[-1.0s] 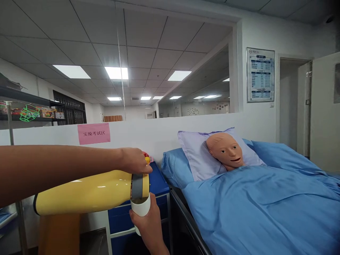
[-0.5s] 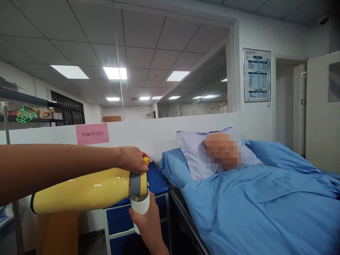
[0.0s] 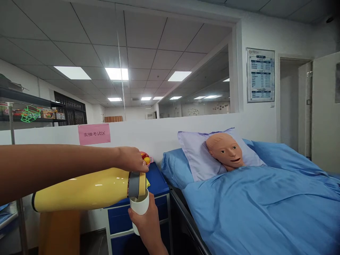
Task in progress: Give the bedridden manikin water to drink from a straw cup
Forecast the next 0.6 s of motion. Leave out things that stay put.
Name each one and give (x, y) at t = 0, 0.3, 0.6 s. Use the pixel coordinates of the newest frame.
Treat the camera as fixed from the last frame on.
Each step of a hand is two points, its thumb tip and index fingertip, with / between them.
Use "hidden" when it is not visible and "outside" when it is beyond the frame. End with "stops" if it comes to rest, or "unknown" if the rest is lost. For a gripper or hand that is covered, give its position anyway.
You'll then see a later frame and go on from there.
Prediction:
yellow thermos jug: (98, 189) (101, 189) (112, 175)
white cup with straw: (140, 210) (144, 209) (152, 213)
right hand: (132, 209)/(139, 196) (138, 209)/(144, 199) (146, 208)/(152, 202)

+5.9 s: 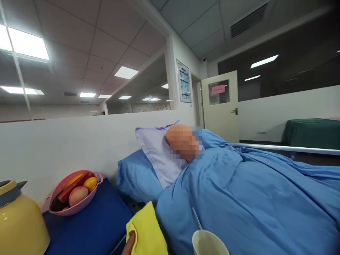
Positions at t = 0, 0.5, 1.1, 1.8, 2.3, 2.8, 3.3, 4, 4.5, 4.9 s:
white cup with straw: hidden (233, 200) (214, 168) (212, 165) (214, 166) (214, 166) (215, 163) stops
yellow towel: (131, 218) (181, 205) (192, 178) (192, 179) (192, 181) (193, 181) (195, 182) stops

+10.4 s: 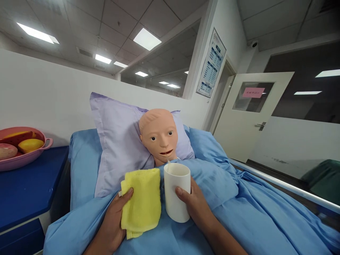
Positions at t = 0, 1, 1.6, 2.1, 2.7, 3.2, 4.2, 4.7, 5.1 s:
white cup with straw: (177, 193) (179, 193) (178, 192) (175, 191) (176, 194) (177, 194) (179, 192) (189, 191) (192, 190)
yellow towel: (141, 202) (141, 201) (142, 201) (142, 201) (141, 202) (141, 202) (136, 200) (169, 144) (170, 156)
left hand: (136, 188)/(138, 183) (135, 189)/(139, 183) (135, 189)/(139, 183) (135, 188)/(139, 183) (134, 189)/(139, 183) (134, 188)/(139, 183) (133, 188)/(128, 179) (163, 157)/(162, 147) (177, 173)/(183, 166)
right hand: (174, 185)/(171, 176) (175, 186)/(174, 176) (173, 186)/(173, 175) (171, 183)/(169, 171) (171, 188)/(174, 178) (173, 189)/(174, 176) (177, 183)/(174, 172) (191, 181)/(185, 170) (198, 178)/(191, 168)

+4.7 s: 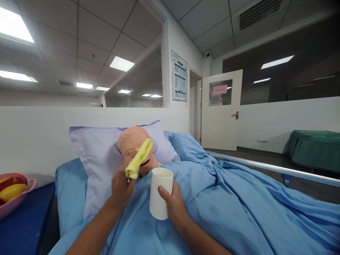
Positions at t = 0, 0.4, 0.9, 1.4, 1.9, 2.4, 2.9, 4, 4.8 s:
yellow towel: (139, 158) (145, 167) (154, 162) (148, 180) (142, 175) (152, 160) (145, 173) (144, 165) (131, 193)
left hand: (136, 170)/(133, 162) (151, 181)/(156, 173) (147, 168)/(152, 164) (142, 179)/(149, 175) (152, 188)/(155, 183) (152, 171)/(157, 167) (150, 186)/(155, 181) (155, 170)/(158, 168) (129, 184)/(135, 182)
right hand: (158, 185)/(159, 176) (164, 180)/(164, 173) (163, 180)/(163, 171) (162, 180)/(162, 173) (164, 178)/(164, 173) (164, 177)/(164, 171) (165, 178)/(164, 172) (167, 177)/(168, 172) (154, 189)/(156, 181)

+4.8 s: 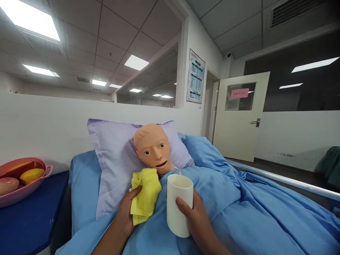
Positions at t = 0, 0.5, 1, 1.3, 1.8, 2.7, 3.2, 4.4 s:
white cup with straw: (180, 205) (178, 205) (177, 203) (175, 205) (174, 204) (174, 200) stops
yellow towel: (145, 194) (141, 214) (145, 210) stops
left hand: (144, 184)/(149, 182) (142, 192)/(144, 197) (141, 189)/(146, 194) (141, 189)/(146, 194) (142, 188)/(145, 188) stops
right hand: (176, 194)/(175, 185) (171, 200)/(172, 189) (174, 195)/(173, 186) (171, 199)/(170, 186) (170, 197)/(168, 186) (173, 191)/(173, 177) (174, 189)/(179, 173) (172, 192)/(173, 179)

